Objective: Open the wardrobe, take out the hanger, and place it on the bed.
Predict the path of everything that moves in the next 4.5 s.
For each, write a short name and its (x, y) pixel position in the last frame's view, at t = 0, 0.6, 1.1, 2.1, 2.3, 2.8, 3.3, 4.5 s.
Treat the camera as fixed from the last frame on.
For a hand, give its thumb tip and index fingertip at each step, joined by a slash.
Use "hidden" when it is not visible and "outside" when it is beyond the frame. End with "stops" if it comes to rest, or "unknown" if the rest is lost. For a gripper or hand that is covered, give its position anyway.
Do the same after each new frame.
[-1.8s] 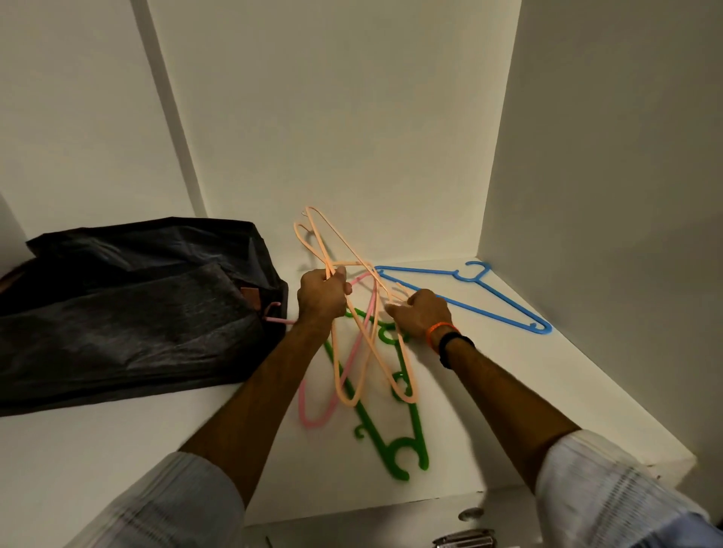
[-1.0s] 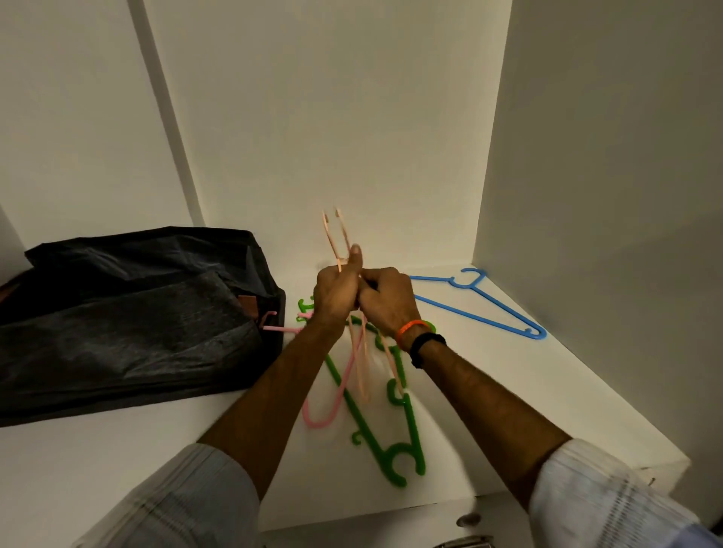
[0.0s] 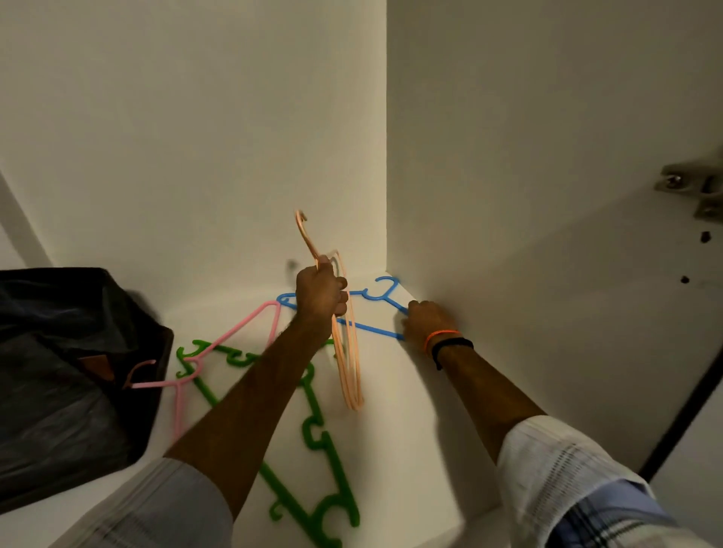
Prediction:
peach plastic hangers: (341, 314) (327, 318) (277, 324) (130, 350) (158, 328) (164, 320) (170, 347) (198, 353)
blue plastic hanger: (367, 311) (365, 305) (287, 312) (127, 337) (162, 317) (169, 308) (173, 340) (202, 346)
pink plastic hanger: (220, 367) (220, 367) (220, 367) (246, 349) (267, 328) (299, 315) (179, 339) (210, 344)
green plastic hanger: (282, 418) (282, 418) (282, 418) (282, 418) (282, 418) (282, 418) (282, 418) (267, 370)
left hand: (324, 257)/(338, 270) (324, 254)/(329, 275) (289, 253)/(290, 272) (119, 264)/(130, 292) (134, 254)/(145, 280) (134, 241)/(156, 265) (166, 271)/(176, 287) (190, 278)/(206, 293)
right hand: (408, 324)/(412, 313) (392, 307)/(388, 314) (286, 306)/(282, 302) (213, 378)/(228, 369) (250, 352)/(266, 354) (286, 302)/(290, 317) (184, 305)/(185, 319) (251, 298)/(252, 306)

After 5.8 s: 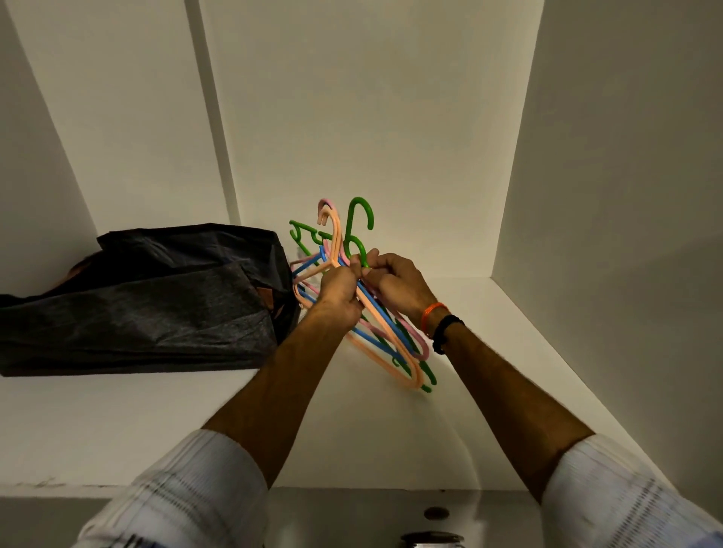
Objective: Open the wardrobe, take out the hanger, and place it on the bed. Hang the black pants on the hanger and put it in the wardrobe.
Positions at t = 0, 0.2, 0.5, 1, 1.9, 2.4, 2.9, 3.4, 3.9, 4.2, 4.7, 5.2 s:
peach plastic hangers: (350, 307) (353, 309) (354, 308) (381, 316) hidden hidden hidden hidden hidden hidden hidden hidden
blue plastic hanger: (359, 303) (360, 304) (359, 301) (386, 296) hidden hidden hidden hidden hidden hidden hidden hidden
pink plastic hanger: (367, 296) (367, 299) (366, 296) (397, 294) hidden hidden hidden hidden hidden hidden hidden hidden
green plastic hanger: (371, 294) (375, 299) (376, 302) (381, 333) hidden hidden hidden hidden hidden hidden hidden hidden
left hand: (356, 261)/(370, 257) (363, 261)/(372, 257) (371, 259)/(382, 263) (365, 306)/(360, 309) unknown
right hand: (365, 270)/(362, 272) (368, 304)/(369, 308) (379, 299)/(372, 315) (391, 305)/(403, 343) unknown

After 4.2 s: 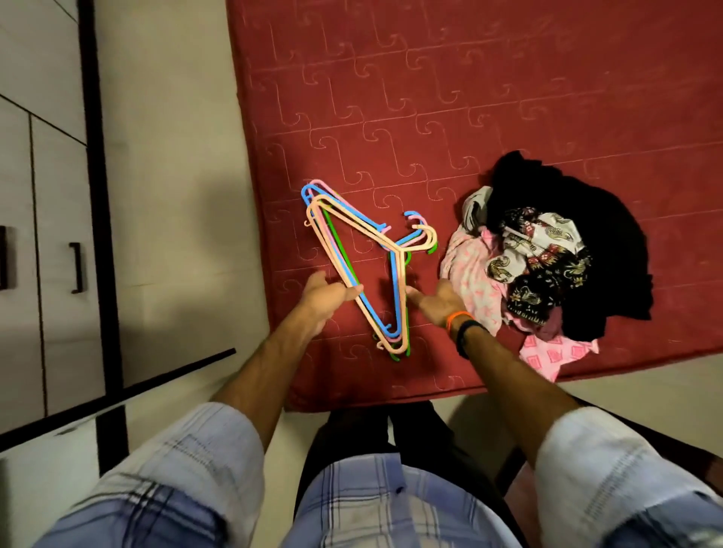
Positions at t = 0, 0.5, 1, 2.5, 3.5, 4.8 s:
black pants: (593, 232) (593, 232) (593, 232) (591, 230) (401, 352) outside
left hand: (361, 285)/(326, 273) (373, 292)/(356, 279) (458, 278)/(452, 268) (647, 181)/(638, 184) (438, 456)/(431, 383) outside
right hand: (407, 285)/(438, 281) (422, 308)/(433, 293) (513, 298)/(512, 287) (695, 184)/(691, 215) (450, 407)/(398, 392) outside

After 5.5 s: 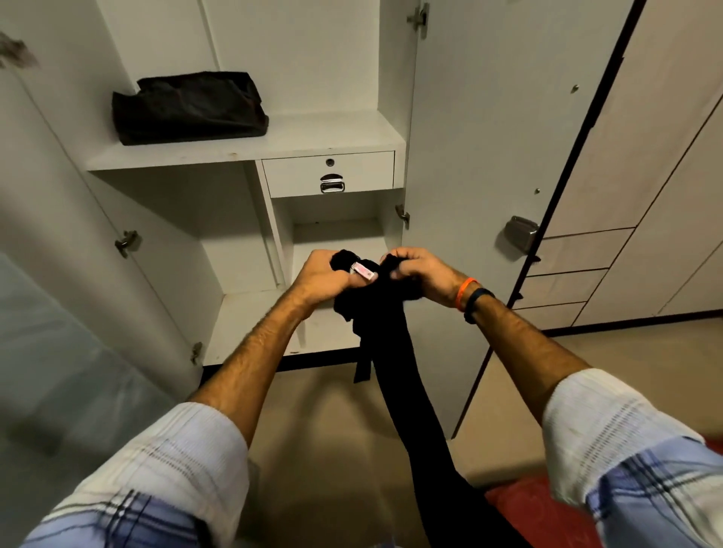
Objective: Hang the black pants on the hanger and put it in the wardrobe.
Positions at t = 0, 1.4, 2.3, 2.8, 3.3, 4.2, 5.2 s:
black pants: (393, 350) (335, 331) (328, 409) (325, 365) (343, 352) (335, 373) (345, 366)
left hand: (370, 279)/(362, 272) (302, 279)/(287, 269) (297, 271)/(297, 254) (242, 301)/(255, 285) (260, 301)/(265, 298) (250, 292)/(268, 288) (265, 293)/(260, 283)
right hand: (389, 276)/(381, 275) (366, 252)/(365, 228) (318, 323)/(327, 317) (401, 262)/(398, 255) (413, 268)/(410, 272) (411, 279)/(405, 274) (394, 276)/(403, 266)

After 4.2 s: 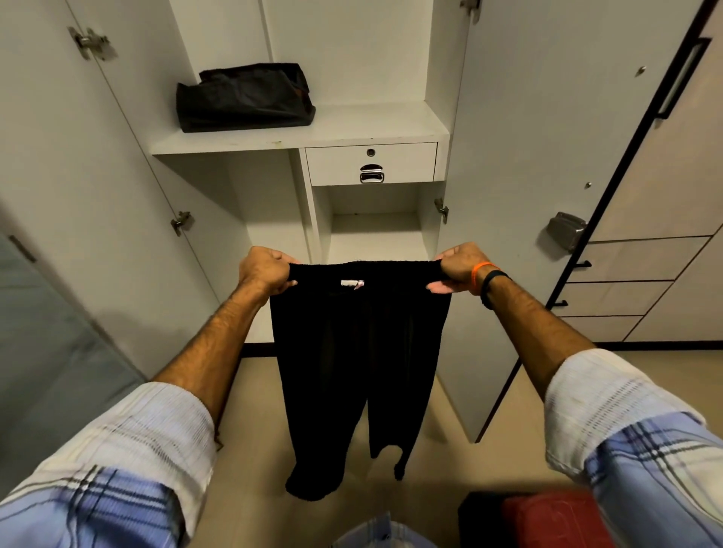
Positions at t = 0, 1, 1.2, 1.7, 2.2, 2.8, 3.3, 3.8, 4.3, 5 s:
black pants: (356, 356) (367, 350) (364, 342) (366, 346) (375, 365) (375, 337) (379, 326) (368, 347) (369, 350) (380, 324)
left hand: (282, 271)/(299, 268) (295, 272)/(292, 263) (296, 257)/(294, 255) (296, 260)/(304, 265) (353, 239)/(345, 251) (377, 205)/(397, 236) (362, 240)/(357, 238) (353, 233)/(347, 230) (347, 248)/(346, 245) (337, 200)/(338, 213)
right hand: (440, 271)/(434, 265) (422, 265)/(433, 256) (429, 253)/(430, 251) (439, 252)/(429, 256) (372, 237)/(375, 250) (374, 247)/(373, 243) (402, 218)/(394, 205) (399, 236)/(394, 230) (398, 249)/(392, 237) (411, 287)/(394, 281)

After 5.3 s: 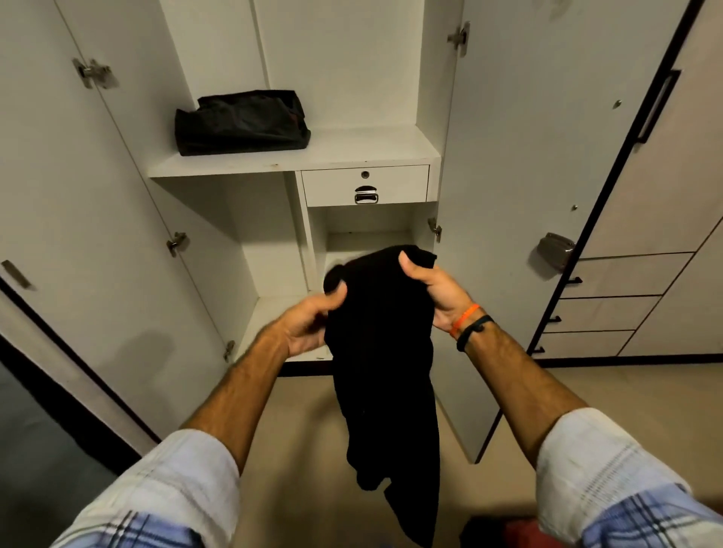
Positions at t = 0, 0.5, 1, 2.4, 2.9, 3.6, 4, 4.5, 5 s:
black pants: (384, 362) (384, 366) (373, 347) (380, 397) (376, 413) (379, 417) (380, 414) (367, 418) (379, 392)
left hand: (356, 297)/(369, 300) (342, 289)/(345, 295) (338, 284)/(335, 299) (334, 350)/(324, 327) (341, 365)/(340, 318) (322, 374)/(326, 346) (327, 363)/(326, 341) (313, 358)/(319, 346) (320, 333)/(326, 345)
right hand: (395, 258)/(380, 262) (414, 273)/(402, 276) (427, 260)/(411, 273) (422, 340)/(420, 327) (415, 349)/(409, 347) (431, 363)/(423, 355) (420, 358)/(442, 348) (427, 368)/(431, 369) (438, 322)/(428, 334)

